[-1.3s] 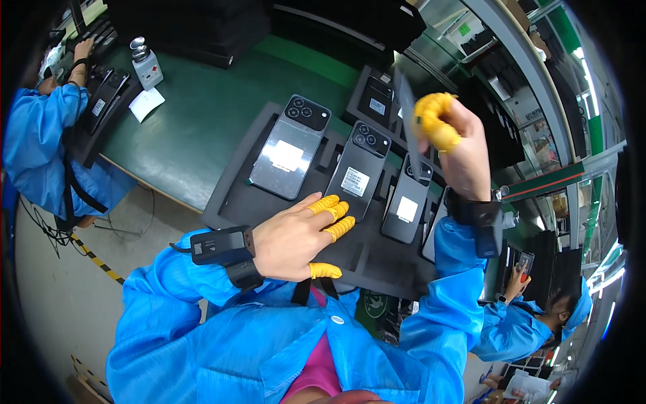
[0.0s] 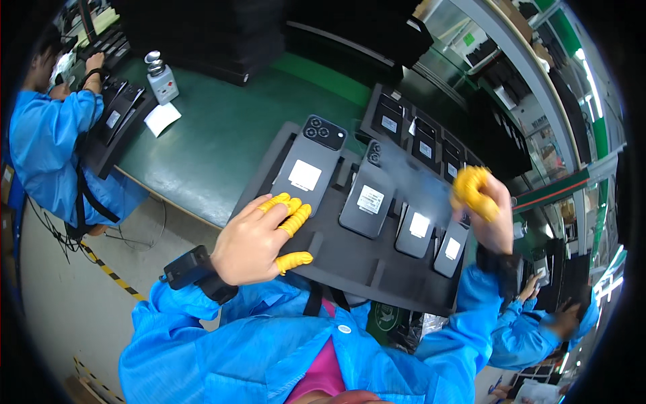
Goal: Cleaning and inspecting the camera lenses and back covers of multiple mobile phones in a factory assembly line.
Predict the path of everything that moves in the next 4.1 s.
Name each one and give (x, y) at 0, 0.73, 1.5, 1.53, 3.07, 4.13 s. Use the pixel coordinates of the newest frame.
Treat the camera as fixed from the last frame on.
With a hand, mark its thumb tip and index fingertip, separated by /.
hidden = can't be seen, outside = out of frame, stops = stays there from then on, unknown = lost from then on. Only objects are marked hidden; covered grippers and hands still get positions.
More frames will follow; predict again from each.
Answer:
folded white cleaning wipe: hidden (484, 259) (484, 259) (484, 259) (483, 257) (501, 209)
left hand: (308, 263)/(305, 212) (284, 235)/(278, 184) (256, 211)/(259, 179) (256, 211)/(258, 179) (267, 229)/(260, 193) unknown
right hand: (467, 195)/(461, 189) (468, 328)/(466, 328) (445, 313)/(447, 318) (442, 311)/(444, 316) (486, 266)/(485, 252) (501, 216)/(502, 214)

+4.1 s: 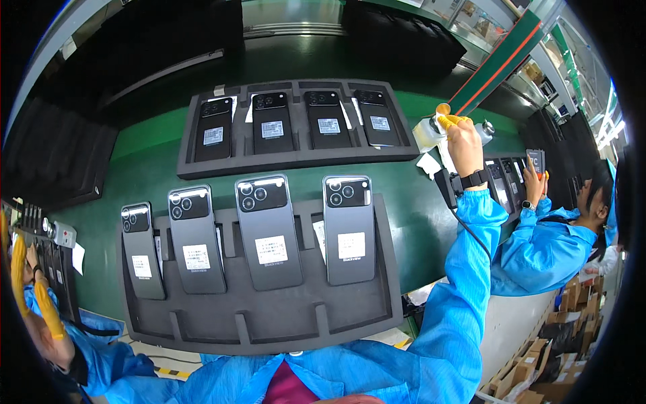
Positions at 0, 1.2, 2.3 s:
folded white cleaning wipe: (441, 123) (353, 203) (338, 206)
right hand: (447, 130)/(448, 128) (372, 219)/(358, 203) (363, 229)/(349, 211)

